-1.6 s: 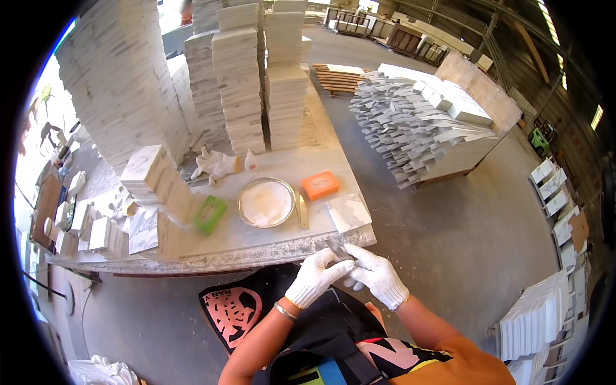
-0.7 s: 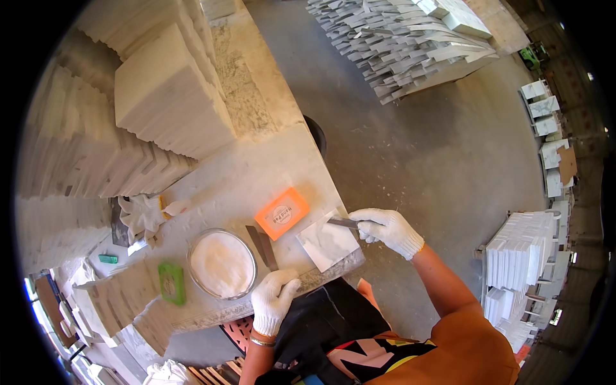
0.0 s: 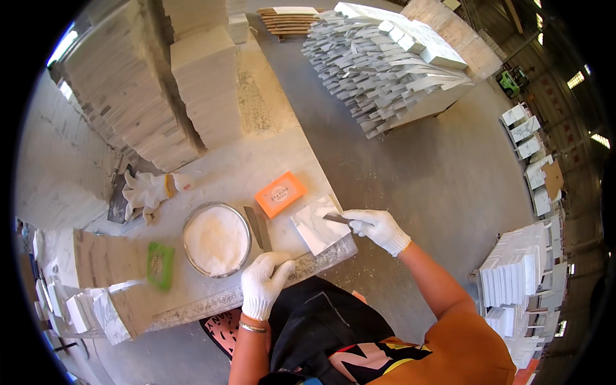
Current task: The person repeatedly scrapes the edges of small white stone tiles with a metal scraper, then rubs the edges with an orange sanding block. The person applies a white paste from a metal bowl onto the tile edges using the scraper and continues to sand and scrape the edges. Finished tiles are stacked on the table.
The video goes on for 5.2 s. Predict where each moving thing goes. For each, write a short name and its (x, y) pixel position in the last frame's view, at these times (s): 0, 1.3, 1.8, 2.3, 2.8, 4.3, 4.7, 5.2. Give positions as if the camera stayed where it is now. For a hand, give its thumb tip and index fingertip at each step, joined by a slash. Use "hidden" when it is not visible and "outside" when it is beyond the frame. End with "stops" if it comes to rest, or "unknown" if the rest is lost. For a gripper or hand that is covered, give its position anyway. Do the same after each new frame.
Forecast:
small white marble tile: (321, 225) (324, 217) (325, 223) (324, 223) (337, 220) (330, 224) (326, 226) (322, 227)
metal scraper blade: (338, 219) (330, 219) (331, 216) (362, 208) (355, 213) (310, 238) (336, 233) (334, 226)
left hand: (291, 265)/(286, 259) (328, 237)/(317, 209) (323, 245)/(310, 213) (324, 251)/(308, 209) (330, 239)/(321, 220) (326, 233)/(320, 218) (323, 232)/(322, 222) (321, 229)/(316, 221)
right hand: (353, 227)/(343, 216) (345, 226)/(339, 216) (347, 221)/(340, 211) (374, 219)/(367, 205) (368, 216)/(361, 217) (324, 223)/(310, 227) (353, 210)/(337, 220) (356, 218)/(341, 213)

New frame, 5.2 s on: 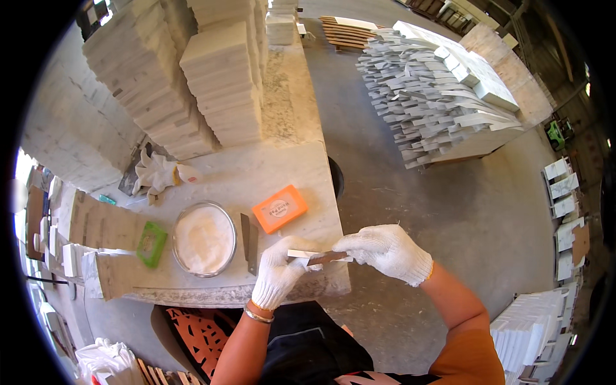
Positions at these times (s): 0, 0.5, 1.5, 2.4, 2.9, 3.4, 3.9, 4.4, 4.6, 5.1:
small white marble tile: (314, 255) (322, 257) (320, 255) (320, 259) (321, 262) (318, 266) (318, 296) (325, 263) (318, 258) (313, 254)
metal scraper blade: (326, 258) (332, 247) (330, 248) (337, 251) (345, 252) (347, 260) (349, 312) (335, 282) (324, 280) (339, 248)
left hand: (315, 257)/(312, 247) (321, 264)/(318, 252) (322, 266)/(318, 253) (325, 270)/(317, 254) (324, 273)/(319, 256) (318, 274)/(315, 259) (312, 257)/(332, 249) (291, 273)/(319, 260) (313, 275)/(309, 255) (310, 261)/(308, 249)
right hand: (354, 255)/(337, 246) (359, 264)/(346, 243) (355, 265)/(340, 245) (351, 276)/(343, 252) (358, 276)/(354, 250) (364, 282)/(362, 254) (357, 309)/(353, 296) (339, 284)/(338, 271) (330, 281)/(331, 271) (361, 246)/(352, 236)

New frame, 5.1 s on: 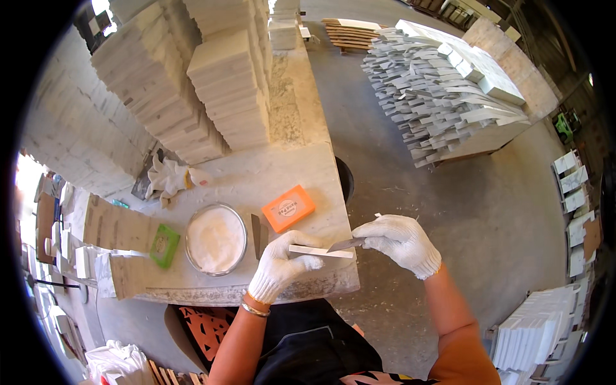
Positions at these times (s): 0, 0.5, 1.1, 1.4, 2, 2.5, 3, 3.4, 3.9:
metal scraper blade: (346, 244) (321, 263) (332, 259) (328, 252) (321, 257) (334, 260) (332, 253) (337, 240) (341, 239)
right hand: (367, 242)/(358, 232) (344, 249)/(324, 252) (356, 247)/(337, 248) (351, 239)/(332, 240) (347, 244)/(326, 246) (356, 254)/(336, 247) (356, 253)/(341, 240) (363, 256)/(350, 239) (368, 258)/(353, 234)

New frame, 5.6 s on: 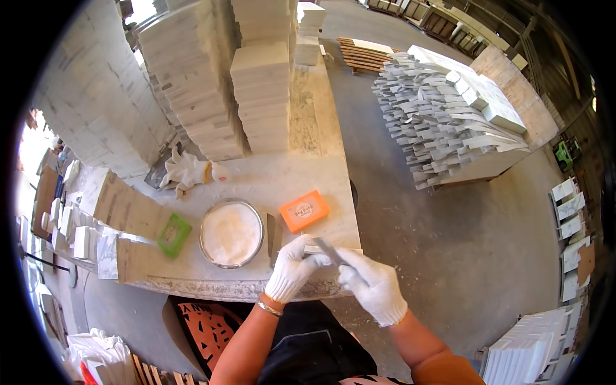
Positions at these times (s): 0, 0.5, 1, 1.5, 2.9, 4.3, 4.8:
small white marble tile: (332, 250) (327, 276) (329, 278) (328, 272) (340, 259) (345, 260) (353, 255)
metal scraper blade: (328, 251) (389, 257) (376, 252) (393, 239) (388, 250) (254, 247) (254, 247)
orange sanding block: (304, 212) (304, 212) (304, 212) (304, 212) (304, 212) (299, 216) (388, 246)
left hand: (327, 258)/(324, 247) (319, 260)/(320, 257) (317, 261)/(320, 259) (327, 258)/(325, 254) (344, 262)/(342, 229) (344, 284)/(334, 243) (344, 284)/(348, 245)
right hand: (350, 269)/(344, 247) (394, 270)/(389, 266) (378, 262)/(379, 248) (403, 255)/(405, 232) (398, 257)/(393, 257) (305, 225)/(296, 198) (390, 238)/(387, 221)

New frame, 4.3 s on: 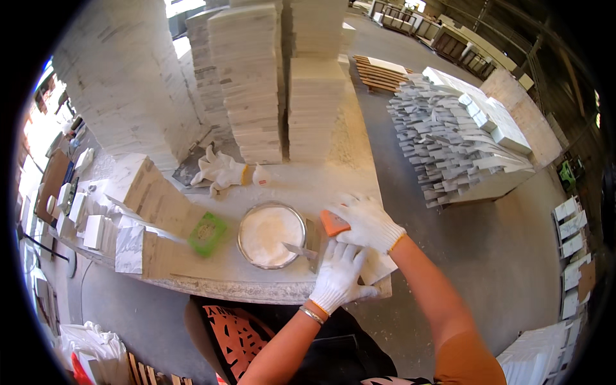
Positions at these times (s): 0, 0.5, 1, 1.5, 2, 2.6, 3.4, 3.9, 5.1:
orange sanding block: (334, 222) (413, 253) (399, 256) (398, 256) (407, 265) (399, 262) (399, 255) (398, 259) (397, 259)
left hand: (373, 288)/(366, 249) (373, 288)/(379, 251) stops
right hand: (339, 231)/(332, 205) (417, 245)/(411, 231) (401, 252)/(401, 237) (399, 251)/(400, 237) (406, 258)/(404, 244) (397, 260)/(401, 242) (396, 255)/(401, 237) (403, 251)/(397, 240) (398, 257)/(398, 242)

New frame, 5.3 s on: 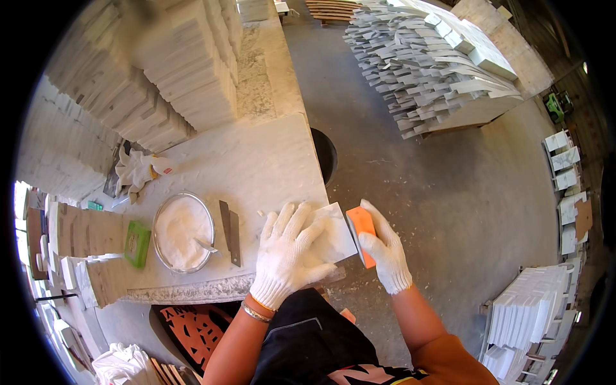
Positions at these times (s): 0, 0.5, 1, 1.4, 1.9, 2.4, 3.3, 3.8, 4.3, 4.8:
small white marble tile: (331, 235) (325, 243) (328, 248) stops
orange sanding block: (363, 236) (369, 230) (367, 231) (353, 222) (360, 223) (357, 229) (355, 234) (360, 231) (356, 229) (363, 231)
right hand: (357, 234)/(360, 205) (376, 218)/(371, 202) (373, 221)/(371, 202) (355, 213)/(361, 194) (354, 217)/(364, 193) (351, 226)/(361, 198) (354, 224)/(361, 198) (366, 219)/(359, 201) (356, 217)/(357, 197) (359, 229)/(367, 200)

